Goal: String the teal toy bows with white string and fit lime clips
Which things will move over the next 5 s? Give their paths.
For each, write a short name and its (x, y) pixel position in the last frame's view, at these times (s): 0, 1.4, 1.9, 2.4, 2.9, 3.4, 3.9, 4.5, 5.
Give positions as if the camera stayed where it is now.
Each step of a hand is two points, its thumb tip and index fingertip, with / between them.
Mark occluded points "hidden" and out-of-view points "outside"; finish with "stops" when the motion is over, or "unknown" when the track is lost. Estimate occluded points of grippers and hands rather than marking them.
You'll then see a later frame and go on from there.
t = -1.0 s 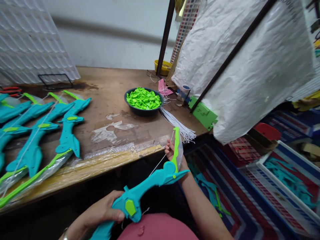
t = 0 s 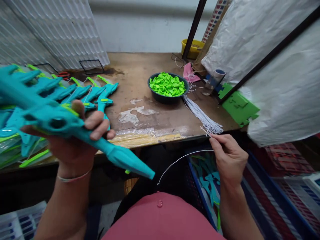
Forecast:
teal toy bow with lime limbs: (53, 120) (90, 169) (90, 169) (93, 166) (146, 174) (154, 185) (130, 205) (112, 204) (111, 201)
white string: (189, 154) (173, 162) (173, 162) (173, 163) (202, 163) (217, 170) (101, 159) (91, 179) (91, 177)
left hand: (27, 129)/(79, 106) (69, 138)/(104, 155) (83, 145)/(105, 154) (90, 138)/(114, 147) (37, 157)/(62, 144) (61, 146)/(74, 143) (78, 162)/(92, 162) (65, 186)/(81, 185) (67, 184)/(81, 184)
right hand: (212, 138)/(210, 135) (168, 134)/(166, 137) (167, 134)/(165, 136) (167, 138)/(166, 141) (206, 162)/(207, 166) (220, 168)/(221, 172) (112, 150)/(112, 158) (104, 169)/(98, 177) (102, 168)/(97, 175)

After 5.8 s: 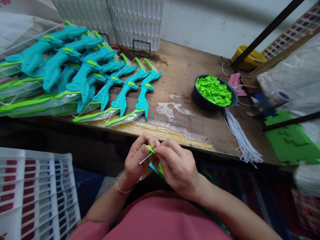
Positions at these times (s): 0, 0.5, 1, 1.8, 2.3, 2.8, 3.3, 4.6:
teal toy bow with lime limbs: (185, 197) (181, 187) (187, 190) (191, 193) (193, 193) (192, 193) (192, 193) (120, 83)
white string: (146, 158) (216, 172) (223, 178) (227, 182) (230, 185) (223, 182) (224, 182) (77, 81)
left hand: (148, 145)/(153, 149) (161, 139)/(162, 138) (163, 142)/(163, 146) (168, 145)/(165, 150) (169, 146)/(167, 152) (169, 145)/(166, 152) (169, 144)/(165, 152) (24, 111)/(33, 110)
right hand: (158, 155)/(150, 153) (164, 145)/(158, 146) (171, 145)/(170, 150) (169, 148)/(169, 153) (170, 148)/(173, 150) (171, 149)/(170, 155) (170, 153)/(171, 151) (187, 165)/(183, 166)

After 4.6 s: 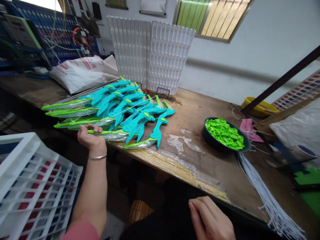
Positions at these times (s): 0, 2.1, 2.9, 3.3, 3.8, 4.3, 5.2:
white string: (118, 112) (137, 106) stops
teal toy bow with lime limbs: hidden hidden (126, 143) (198, 165) (204, 164) (202, 200) (198, 211)
lime plastic clip: hidden hidden (218, 159) (227, 203) (229, 197) (217, 211) (201, 215)
right hand: (193, 206)/(189, 206) (222, 133)/(226, 131) (225, 159)/(219, 159) (235, 204)/(226, 202) (239, 201)/(234, 202) (222, 210)/(217, 210) (201, 213)/(203, 206)

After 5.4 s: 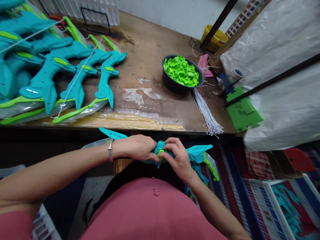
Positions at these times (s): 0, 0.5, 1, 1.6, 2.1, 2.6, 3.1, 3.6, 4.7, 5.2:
teal toy bow with lime limbs: (160, 151) (160, 150) (160, 151) (139, 149) (141, 128) (145, 86) (160, 105) (167, 112) (163, 127) (160, 115)
lime plastic clip: (161, 153) (159, 154) (148, 151) (137, 148) hidden hidden hidden hidden hidden hidden
lime plastic clip: hidden hidden hidden hidden hidden (199, 79) (173, 108) (173, 115) (168, 128) (162, 114)
left hand: (159, 160)/(149, 153) (159, 156)/(151, 153) (158, 156)/(154, 152) (139, 151)/(139, 143) unknown
right hand: (161, 152)/(163, 149) (159, 151)/(158, 143) (159, 152)/(160, 146) (196, 85)/(193, 87) (182, 81)/(184, 77) (198, 78)/(198, 77) (177, 108)/(178, 106) (179, 114)/(178, 117) (169, 128)/(169, 117) (174, 131)/(175, 109)

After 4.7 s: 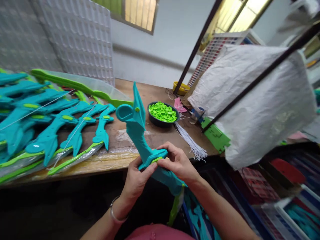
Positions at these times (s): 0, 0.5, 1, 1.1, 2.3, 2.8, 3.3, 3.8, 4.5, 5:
teal toy bow with lime limbs: (153, 160) (150, 151) (136, 140) (134, 143) hidden (135, 189) (106, 176) (126, 176) (131, 175) (129, 175)
lime plastic clip: (157, 160) (151, 150) (131, 143) hidden hidden (136, 192) (105, 180) (126, 180) (132, 180) (131, 180)
white string: hidden hidden hidden hidden (164, 177) (176, 169) (247, 180) (171, 155) stops
left hand: (157, 162)/(156, 156) (151, 151)/(149, 145) (135, 144)/(138, 135) (141, 148)/(140, 135) unknown
right hand: (157, 160)/(156, 151) (162, 162)/(160, 144) (189, 145)/(191, 143) (189, 145)/(192, 143) (170, 155)/(165, 159) (197, 140)/(198, 140) (268, 164)/(271, 168) (174, 155)/(171, 157) stops

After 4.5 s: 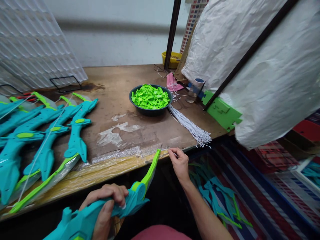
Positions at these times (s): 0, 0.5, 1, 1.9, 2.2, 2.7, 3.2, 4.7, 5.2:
teal toy bow with lime limbs: (78, 229) (76, 227) (76, 226) (74, 225) (73, 225) (71, 222) (70, 225) (105, 223) outside
lime plastic clip: (78, 238) (77, 237) (76, 236) (74, 235) (73, 235) (70, 232) (69, 236) (96, 239) outside
white string: (166, 149) (165, 150) (165, 150) (168, 155) (162, 150) (161, 150) (164, 152) hidden hidden
left hand: (115, 199)/(114, 193) (113, 201)/(111, 192) (112, 199)/(112, 191) (110, 198)/(109, 192) (109, 198)/(109, 191) (108, 194)/(108, 189) (108, 198)/(108, 190) (129, 220)/(119, 177) outside/(69, 203)
right hand: (170, 150)/(168, 153) (168, 151)/(167, 154) (168, 151)/(167, 154) (167, 153)/(166, 158) (163, 150)/(160, 151) (161, 150)/(158, 150) (161, 150)/(159, 153) (174, 164)/(174, 169) unknown

